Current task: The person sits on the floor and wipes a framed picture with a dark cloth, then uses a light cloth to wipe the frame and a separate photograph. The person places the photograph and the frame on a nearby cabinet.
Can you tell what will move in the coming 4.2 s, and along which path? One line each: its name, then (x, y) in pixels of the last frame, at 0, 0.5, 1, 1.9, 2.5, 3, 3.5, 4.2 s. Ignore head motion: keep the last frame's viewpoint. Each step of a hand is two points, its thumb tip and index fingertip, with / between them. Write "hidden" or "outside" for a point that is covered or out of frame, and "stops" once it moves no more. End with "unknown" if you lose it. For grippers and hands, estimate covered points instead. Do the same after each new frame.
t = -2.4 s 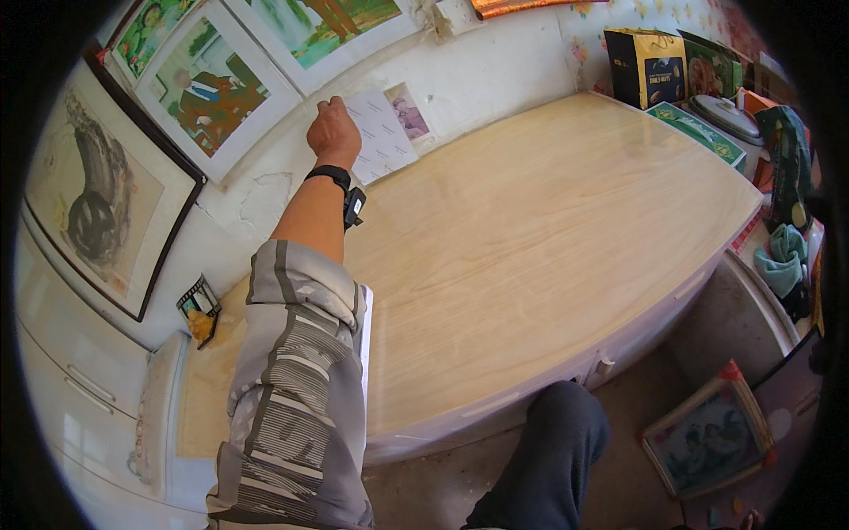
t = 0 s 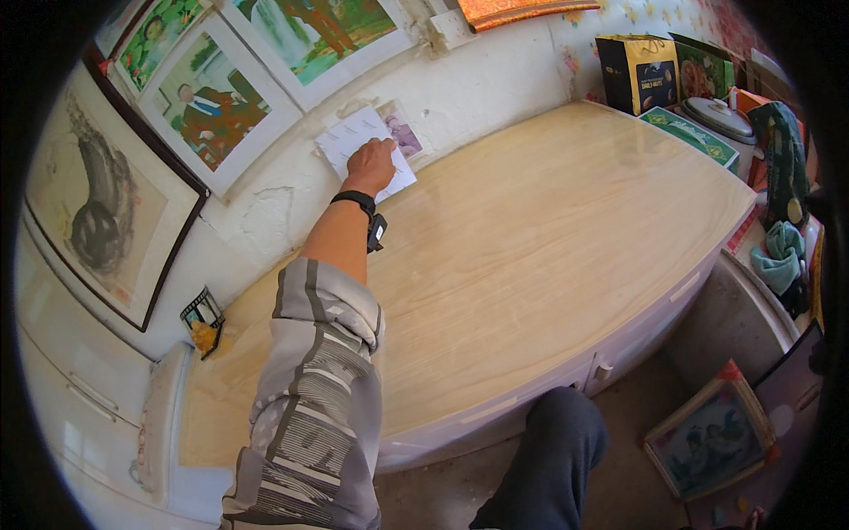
small photograph with white back: (366, 155) (361, 181) stops
framed picture with red corners: (711, 439) (711, 439) (711, 439) (711, 439) (717, 424) (705, 422) (716, 449) (719, 468)
left hand: (389, 166)/(391, 149) (380, 161)/(382, 152) (334, 251)/(308, 264) (656, 410)/(656, 388) (656, 387)/(660, 362) (676, 381)/(682, 367) (698, 413)/(709, 403) (633, 445)/(635, 434)

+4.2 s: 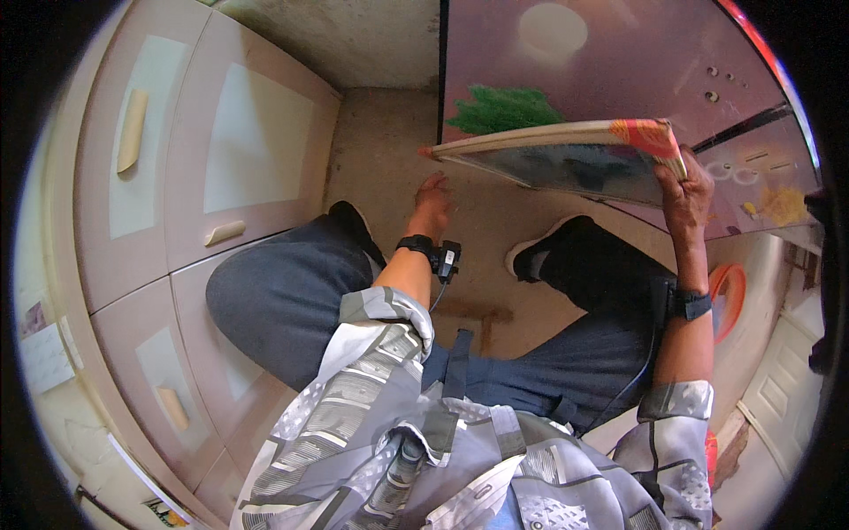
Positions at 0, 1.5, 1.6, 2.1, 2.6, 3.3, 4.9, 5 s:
framed picture with red corners: (568, 162) (515, 106) (505, 99) (452, 109) outside (83, 99) (78, 142) (78, 144)
left hand: (444, 187)/(440, 173) (177, 85)/(244, 36) (175, 63)/(248, 24) (193, 34)/(272, 35) unknown
right hand: (650, 162)/(665, 165) (727, 107)/(675, 91) (710, 90)/(649, 78) (620, 46)/(574, 46) outside (661, 90)/(652, 97) unknown

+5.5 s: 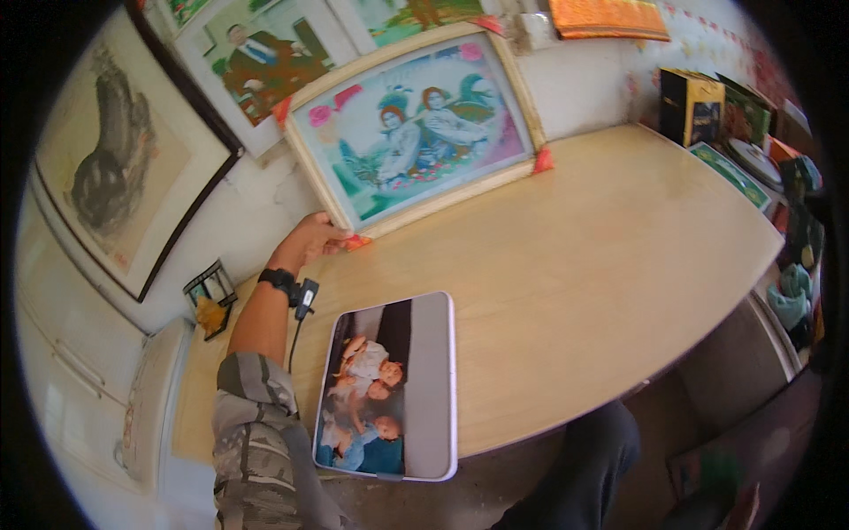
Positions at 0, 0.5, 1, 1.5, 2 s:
left hand: (350, 235)/(350, 227) (363, 241)/(355, 239) (361, 234)/(351, 239) (358, 232)/(349, 240) (338, 230)/(331, 228)
right hand: (761, 482)/(752, 478) (769, 458)/(765, 454) (760, 481)/(755, 480) (754, 493)/(753, 482) (749, 479)/(747, 467)

